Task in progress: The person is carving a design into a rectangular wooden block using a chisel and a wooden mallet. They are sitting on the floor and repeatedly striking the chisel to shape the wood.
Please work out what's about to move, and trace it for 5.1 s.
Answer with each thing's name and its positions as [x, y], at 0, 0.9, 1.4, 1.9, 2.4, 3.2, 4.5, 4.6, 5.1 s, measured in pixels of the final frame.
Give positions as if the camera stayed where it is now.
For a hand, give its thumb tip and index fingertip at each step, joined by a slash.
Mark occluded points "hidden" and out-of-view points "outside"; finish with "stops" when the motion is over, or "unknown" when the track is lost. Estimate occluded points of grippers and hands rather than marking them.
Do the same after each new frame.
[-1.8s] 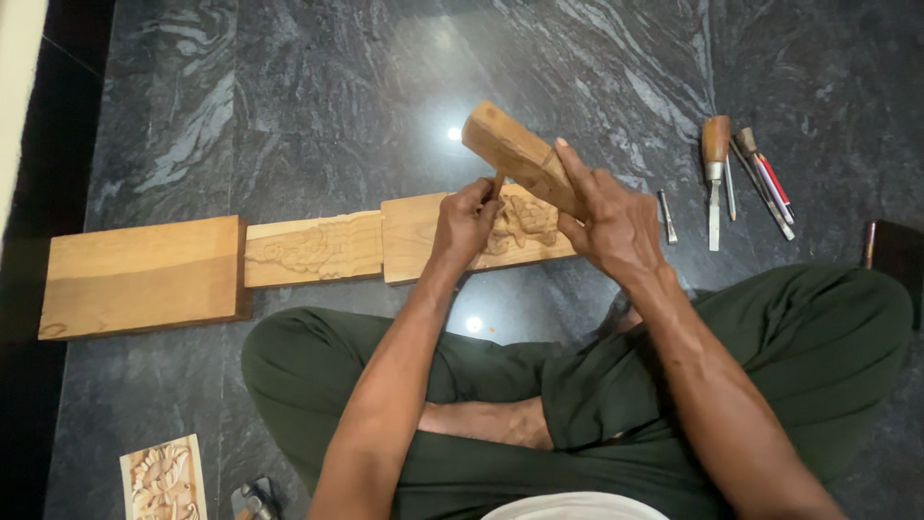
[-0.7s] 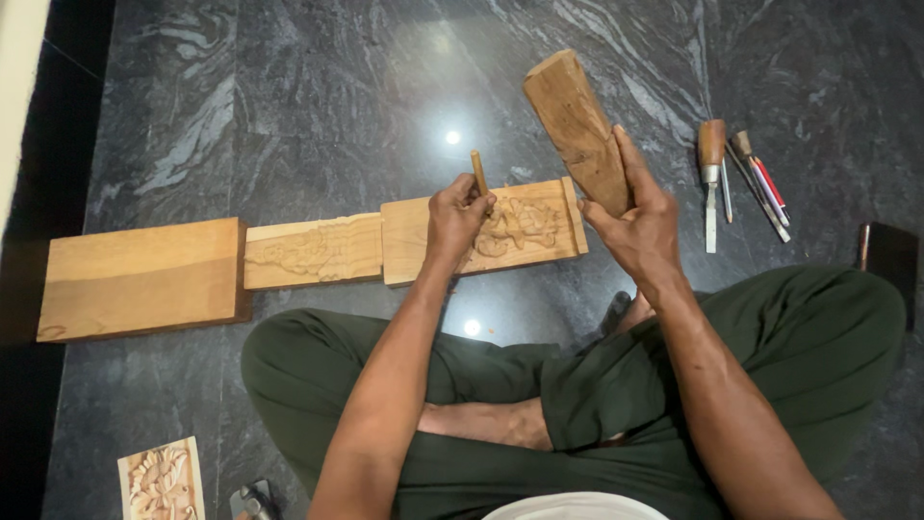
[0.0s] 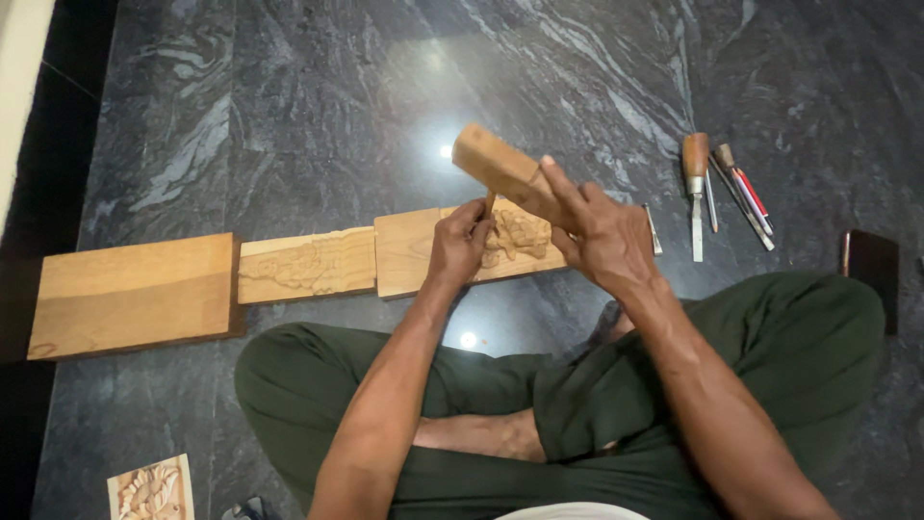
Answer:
wooden block mallet: [517, 176] [598, 202] [590, 208] [592, 209] [592, 209] [592, 208] [456, 61] [416, 74] [427, 145]
thin wooden-handled carving chisel: [488, 207] [375, 174] [413, 181] [426, 186] [424, 192] [431, 198] [443, 205] [443, 206] [452, 208]
left hand: [490, 218]/[487, 202] [390, 178]/[387, 173] [429, 185]/[426, 180] [440, 195]/[440, 192] [440, 198]/[440, 196] [447, 208]/[445, 200] [455, 209]/[453, 200] [455, 210]/[452, 200] [465, 211]/[460, 200]
right hand: [555, 234]/[548, 163] [586, 224]/[589, 224] [582, 228]/[585, 229] [585, 230]/[587, 231] [585, 230]/[587, 232] [587, 230]/[588, 232] [510, 109]/[507, 40] [474, 119]/[456, 46] [467, 119]/[437, 105]

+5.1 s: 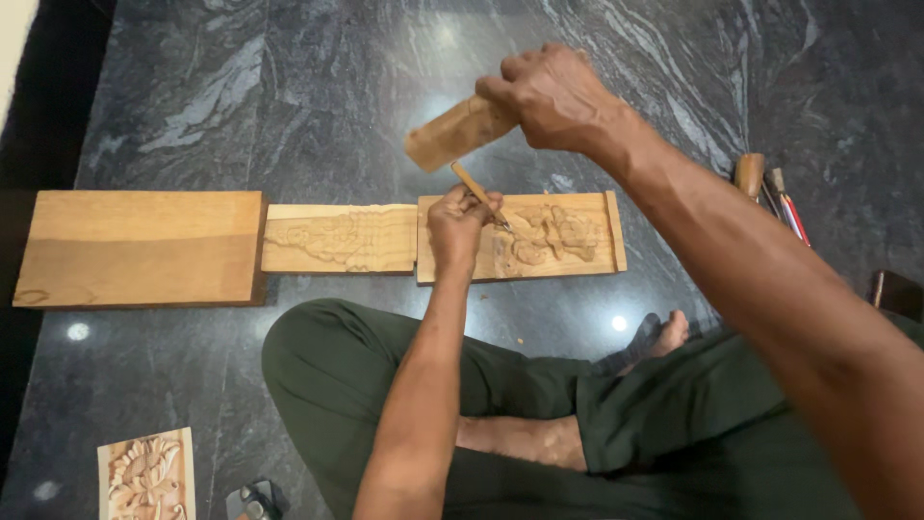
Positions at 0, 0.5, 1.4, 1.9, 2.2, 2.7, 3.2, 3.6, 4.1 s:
wooden block mallet: [469, 126] [469, 128] [473, 130] [486, 61] [473, 112] [502, 54] [502, 57] [484, 80] [506, 92]
thin wooden-handled carving chisel: [481, 195] [480, 191] [486, 193] [489, 192] [493, 194] [490, 191] [496, 192] [499, 191] [508, 191]
left hand: [493, 200]/[490, 188] [496, 200]/[492, 187] [497, 201]/[495, 187] [500, 199]/[496, 187] [502, 200]/[499, 185] [498, 197]/[494, 180] [504, 199]/[502, 185] [508, 200]/[505, 183] [516, 200]/[515, 186]
right hand: [515, 104]/[487, 85] [516, 107]/[485, 84] [530, 133]/[494, 93] [518, 114]/[519, 39] [528, 121]/[494, 75] [540, 105]/[542, 27] [532, 105]/[539, 31] [523, 117]/[513, 51] [547, 133]/[537, 69]

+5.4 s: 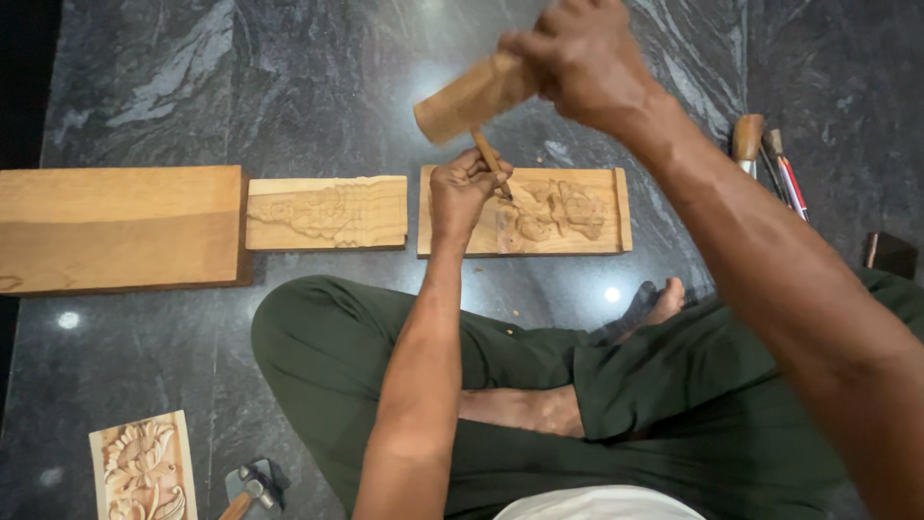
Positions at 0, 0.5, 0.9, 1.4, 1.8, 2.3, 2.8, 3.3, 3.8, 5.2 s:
wooden block mallet: [481, 94] [469, 62] [471, 87] [485, 18] [465, 60] [474, 74] [494, 30] [469, 68] [474, 80] [497, 48]
right hand: [532, 82]/[510, 48] [516, 92]/[499, 24] [524, 89]/[493, 45] [527, 48]/[537, 17] [520, 80]/[500, 23] [513, 88]/[499, 29] [534, 66]/[550, 13] [524, 86]/[502, 27] [521, 98]/[505, 34] [540, 85]/[546, 19]

